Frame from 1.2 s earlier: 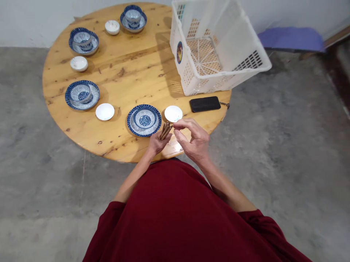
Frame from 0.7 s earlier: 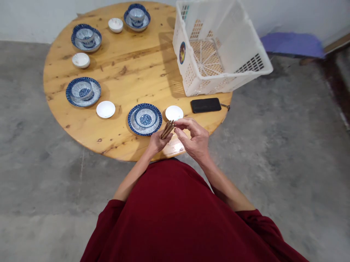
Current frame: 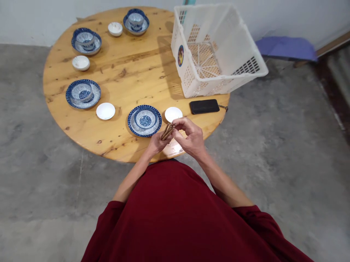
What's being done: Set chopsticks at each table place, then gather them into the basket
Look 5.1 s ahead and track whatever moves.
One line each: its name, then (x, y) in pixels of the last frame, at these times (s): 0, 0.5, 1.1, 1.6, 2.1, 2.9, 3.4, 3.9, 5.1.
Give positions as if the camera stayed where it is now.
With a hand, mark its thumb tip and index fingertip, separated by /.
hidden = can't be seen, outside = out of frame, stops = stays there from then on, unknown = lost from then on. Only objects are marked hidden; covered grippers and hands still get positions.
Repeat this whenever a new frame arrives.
bunch of wooden chopsticks: (167, 132) (169, 130) (168, 131) (161, 129) (160, 126) (155, 125) (158, 126) (161, 123) (155, 128)
pair of wooden chopsticks: hidden hidden hidden hidden hidden (188, 124) (183, 125) (185, 120) (179, 121)
left hand: (173, 137)/(167, 140) (177, 137)/(171, 138) (176, 139)/(172, 138) (171, 140)/(166, 139) (172, 136)/(166, 137) (168, 128)/(167, 132) (166, 130)/(165, 133) (167, 130)/(168, 129) (164, 130)/(165, 129)
right hand: (174, 131)/(171, 128) (177, 127)/(174, 126) (175, 130)/(172, 130) (167, 129)/(165, 128) (169, 125)/(168, 125) (194, 117)/(193, 119) (187, 122)/(187, 126) (193, 113)/(192, 117) (179, 113)/(181, 116)

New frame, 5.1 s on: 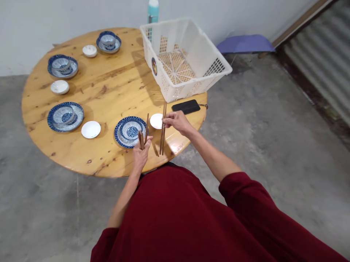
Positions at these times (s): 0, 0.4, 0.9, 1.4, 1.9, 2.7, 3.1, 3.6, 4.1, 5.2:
bunch of wooden chopsticks: (142, 139) (133, 151) (135, 149) (137, 148) (137, 146) (140, 146) (141, 146) (140, 147) (140, 146) (129, 146)
pair of wooden chopsticks: (163, 129) (159, 125) (157, 125) (157, 126) (158, 124) (173, 123) (172, 119) (160, 122) stops
left hand: (151, 140)/(152, 138) (143, 150)/(146, 149) (145, 147)/(147, 147) (146, 147)/(149, 147) (147, 146)/(149, 146) (150, 147)/(152, 147) (151, 148)/(153, 148) (149, 149)/(152, 151) (149, 147)/(152, 150) (142, 145)/(147, 145)
right hand: (161, 122)/(164, 124) (157, 118)/(159, 117) (156, 118)/(156, 117) (156, 117)/(160, 117) (157, 125)/(159, 126) (167, 127)/(168, 130) (166, 125)/(167, 129) (156, 126)/(159, 124) (158, 125)/(160, 125) (163, 120)/(165, 122)

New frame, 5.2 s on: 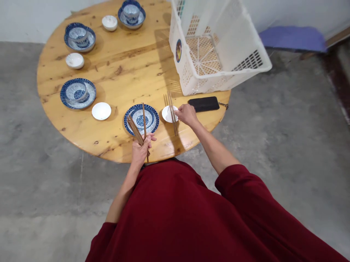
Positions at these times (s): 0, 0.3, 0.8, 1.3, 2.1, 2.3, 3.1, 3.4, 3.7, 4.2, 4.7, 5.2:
bunch of wooden chopsticks: (137, 133) (136, 136) (139, 135) (141, 135) (140, 141) (137, 143) (102, 158) (103, 160) (87, 177) (66, 171) (22, 174) (15, 163)
pair of wooden chopsticks: (173, 114) (173, 113) (172, 117) (168, 119) stops
pair of wooden chopsticks: hidden hidden hidden hidden (146, 132) (145, 134) (144, 138) (145, 134) (145, 132) (123, 137) (90, 129) (102, 113)
left hand: (151, 135)/(155, 136) (149, 138)/(152, 137) (151, 138)/(154, 138) (154, 139)/(159, 139) (150, 147)/(158, 146) (146, 147)/(156, 146) (112, 156)/(122, 152) (112, 157)/(122, 153) (98, 170)/(107, 165) (75, 166)/(89, 162) (30, 171)/(49, 167) (23, 159)/(43, 158)
right hand: (176, 112)/(177, 115) (171, 114)/(172, 116) (171, 118)/(172, 119) (147, 128)/(147, 124) (141, 142)/(150, 145) (139, 142)/(147, 145) (141, 139)/(145, 141) (142, 136)/(146, 141) (143, 135)/(145, 139) (119, 136)/(125, 138) (88, 122)/(97, 124) (104, 107)/(102, 108)

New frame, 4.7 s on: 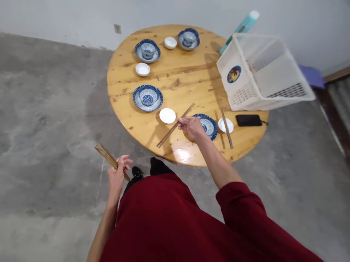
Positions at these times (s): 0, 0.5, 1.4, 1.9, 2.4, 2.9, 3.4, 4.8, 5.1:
bunch of wooden chopsticks: (111, 160) (103, 149) (108, 142) (108, 145) (109, 143) (117, 136) (116, 137) (136, 120) (126, 115)
pair of wooden chopsticks: (176, 125) (169, 112) (169, 113) (168, 113) (168, 113) (168, 113) (167, 114) stops
left hand: (122, 158)/(128, 157) (113, 146)/(120, 148) (118, 138)/(124, 142) (117, 142)/(123, 145) (119, 140)/(125, 143) (127, 136)/(132, 139) (125, 136)/(130, 140) (145, 122)/(149, 133) (131, 115)/(139, 126)
right hand: (175, 118)/(179, 122) (169, 108)/(170, 108) (170, 110)/(170, 110) (170, 110)/(169, 110) (174, 108)/(173, 109) (166, 112)/(168, 116) (164, 115)/(164, 119) (134, 110)/(139, 116) (121, 102)/(126, 110)

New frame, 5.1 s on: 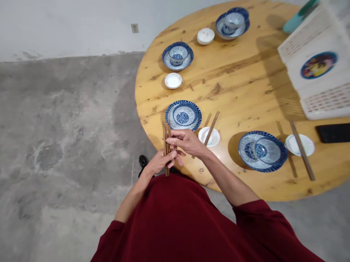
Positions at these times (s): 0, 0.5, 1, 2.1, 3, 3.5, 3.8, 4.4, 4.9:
bunch of wooden chopsticks: (167, 147) (121, 131) (116, 111) (150, 57) (150, 67) (152, 68) (152, 69) (150, 58) (148, 50)
pair of wooden chopsticks: hidden hidden hidden hidden hidden hidden hidden (150, 28) (143, 50)
left hand: (176, 152)/(182, 158) (124, 137)/(136, 144) (117, 115)/(128, 126) (153, 64)/(152, 70) (150, 69)/(148, 74) (151, 69)/(149, 77) (151, 71)/(150, 77) (148, 57)/(159, 67) (147, 50)/(156, 65)
right hand: (165, 141)/(170, 146) (114, 111)/(118, 110) (102, 91)/(110, 98) (140, 33)/(141, 46) (141, 39)/(142, 38) (142, 38)/(141, 35) (142, 35)/(139, 34) (153, 26)/(149, 32) (144, 52)/(142, 50)

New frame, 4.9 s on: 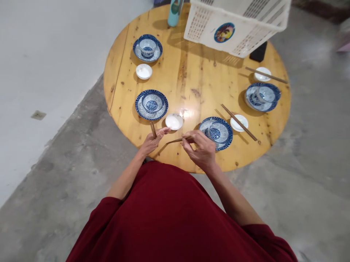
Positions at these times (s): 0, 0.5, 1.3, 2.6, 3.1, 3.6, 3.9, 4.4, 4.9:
bunch of wooden chopsticks: (153, 130) (153, 132) (168, 123) (168, 123) (167, 123) (158, 121) (164, 119) (163, 127) (150, 126)
pair of wooden chopsticks: (179, 140) (186, 120) (176, 116) hidden hidden (182, 116) stops
left hand: (164, 132)/(170, 130) (163, 132)/(166, 131) (171, 137)/(170, 142) (168, 135)/(168, 138) (167, 134)/(167, 139) (159, 129)/(158, 137) (172, 129)/(169, 140) (162, 141)/(151, 129) (129, 160)/(131, 157)
right hand: (184, 139)/(181, 141) (185, 117)/(184, 119) (174, 114)/(177, 113) unknown

